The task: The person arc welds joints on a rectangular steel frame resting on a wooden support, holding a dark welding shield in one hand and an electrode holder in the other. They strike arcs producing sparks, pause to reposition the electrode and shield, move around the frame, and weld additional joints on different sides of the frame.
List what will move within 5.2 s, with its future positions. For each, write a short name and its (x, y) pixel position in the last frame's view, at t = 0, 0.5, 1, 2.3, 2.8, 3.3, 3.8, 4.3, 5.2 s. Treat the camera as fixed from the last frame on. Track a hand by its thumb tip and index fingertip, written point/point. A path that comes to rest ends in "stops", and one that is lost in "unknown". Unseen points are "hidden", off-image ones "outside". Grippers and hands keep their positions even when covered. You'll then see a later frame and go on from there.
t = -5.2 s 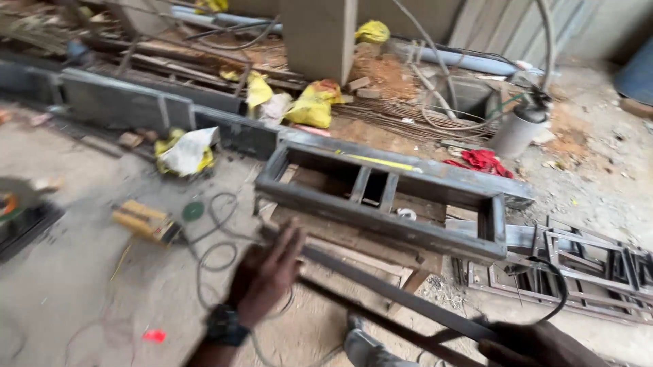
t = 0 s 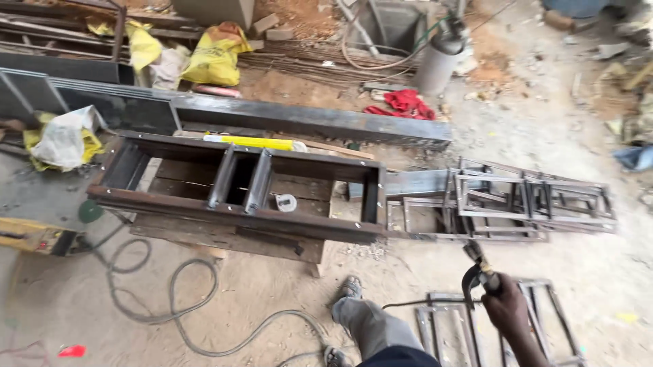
black electrode holder with cable: (482, 273) (505, 287) (518, 183) (470, 172) stops
small dark welding shield glass: hidden hidden hidden (492, 126) (480, 133) (477, 136) stops
right hand: (487, 295)/(493, 279) (513, 308)/(526, 283) (528, 190)/(529, 173) (470, 198)/(472, 161) stops

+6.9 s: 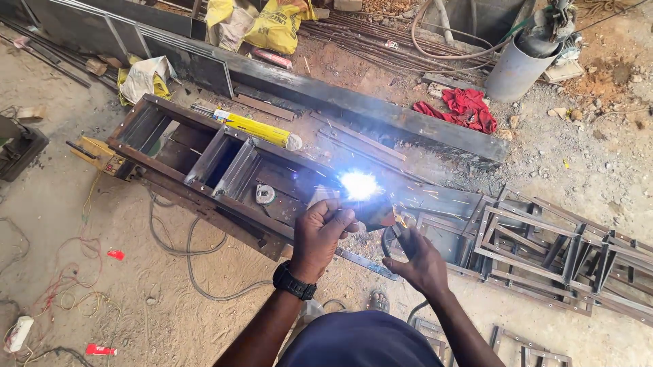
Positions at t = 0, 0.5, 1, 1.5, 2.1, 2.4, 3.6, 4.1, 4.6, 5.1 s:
black electrode holder with cable: (400, 238) (402, 231) (389, 235) (385, 236) (384, 240) (376, 240) (380, 237) (382, 242) stops
small dark welding shield glass: (372, 214) (368, 211) (319, 175) (340, 178) (379, 215) (379, 216) (334, 185) (380, 219) stops
left hand: (349, 212)/(352, 206) (347, 209)/(349, 202) (301, 187)/(300, 186) (322, 191)/(316, 185) (360, 213)/(358, 204) (359, 213)/(357, 205) (315, 196)/(312, 191) (361, 216)/(358, 208) stops
right hand: (385, 265)/(414, 225) (386, 258)/(417, 223) (376, 250)/(387, 239) (370, 249)/(383, 240) (369, 249)/(381, 241) (357, 262)/(392, 233) (360, 258)/(393, 241) (367, 256)/(388, 242) (363, 259)/(388, 240) (364, 257)/(384, 244)

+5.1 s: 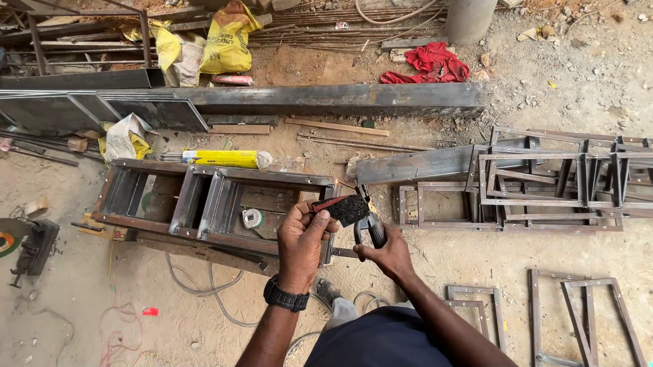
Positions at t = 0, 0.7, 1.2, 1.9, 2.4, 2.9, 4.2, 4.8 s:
small dark welding shield glass: (346, 210) (342, 208) (276, 187) (347, 209) (334, 209) (281, 189) (341, 209) (343, 210)
left hand: (325, 213)/(324, 206) (322, 211)/(321, 203) (270, 205)/(264, 204) (325, 214)/(324, 208) (314, 216)/(313, 210) (272, 207)/(267, 206) (320, 215)/(318, 208) (322, 216)/(320, 208)

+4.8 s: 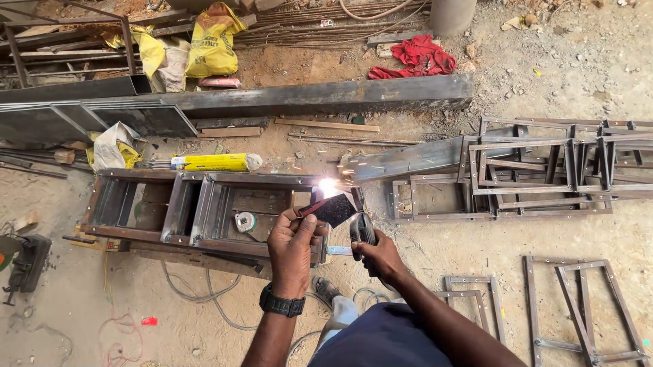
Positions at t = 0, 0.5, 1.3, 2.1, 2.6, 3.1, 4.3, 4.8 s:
black electrode holder with cable: (363, 227) (364, 229) (361, 257) (337, 298) (331, 302) (330, 307) (335, 304) (335, 304)
small dark welding shield glass: (333, 210) (334, 213) (221, 273) (209, 280) (211, 279) (262, 310) (272, 302) (275, 301)
left hand: (312, 217)/(310, 210) (314, 219)/(311, 212) (208, 292)/(206, 287) (193, 297)/(192, 296) (196, 299)/(194, 298) (239, 314)/(244, 305) (248, 305)/(252, 295) (251, 304)/(255, 295)
right hand: (355, 247)/(362, 236) (355, 247)/(360, 238) (350, 285)/(379, 253) (318, 336)/(354, 288) (312, 339)/(349, 290) (311, 339)/(347, 292) (316, 336)/(350, 291) (317, 336)/(350, 292)

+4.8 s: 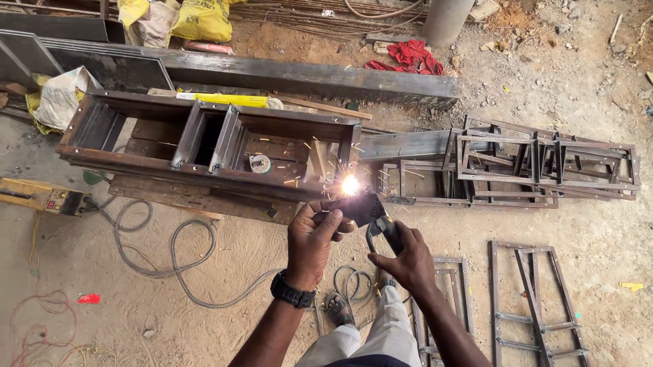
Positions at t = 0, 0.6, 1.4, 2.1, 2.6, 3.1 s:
black electrode holder with cable: (387, 231) (387, 231) (389, 231) (385, 225) (367, 230) (362, 233)
small dark welding shield glass: (360, 210) (360, 210) (364, 208) (328, 195) (283, 177) (364, 206)
left hand: (337, 212)/(337, 207) (338, 213)/(337, 206) (342, 210)/(341, 204) (312, 207)/(310, 201) (268, 194)/(263, 193) (337, 205)/(336, 197)
right hand: (371, 260)/(399, 221) (370, 258)/(400, 222) (371, 257)/(401, 221) (369, 248)/(399, 223) (358, 247)/(369, 226) (350, 244)/(364, 227)

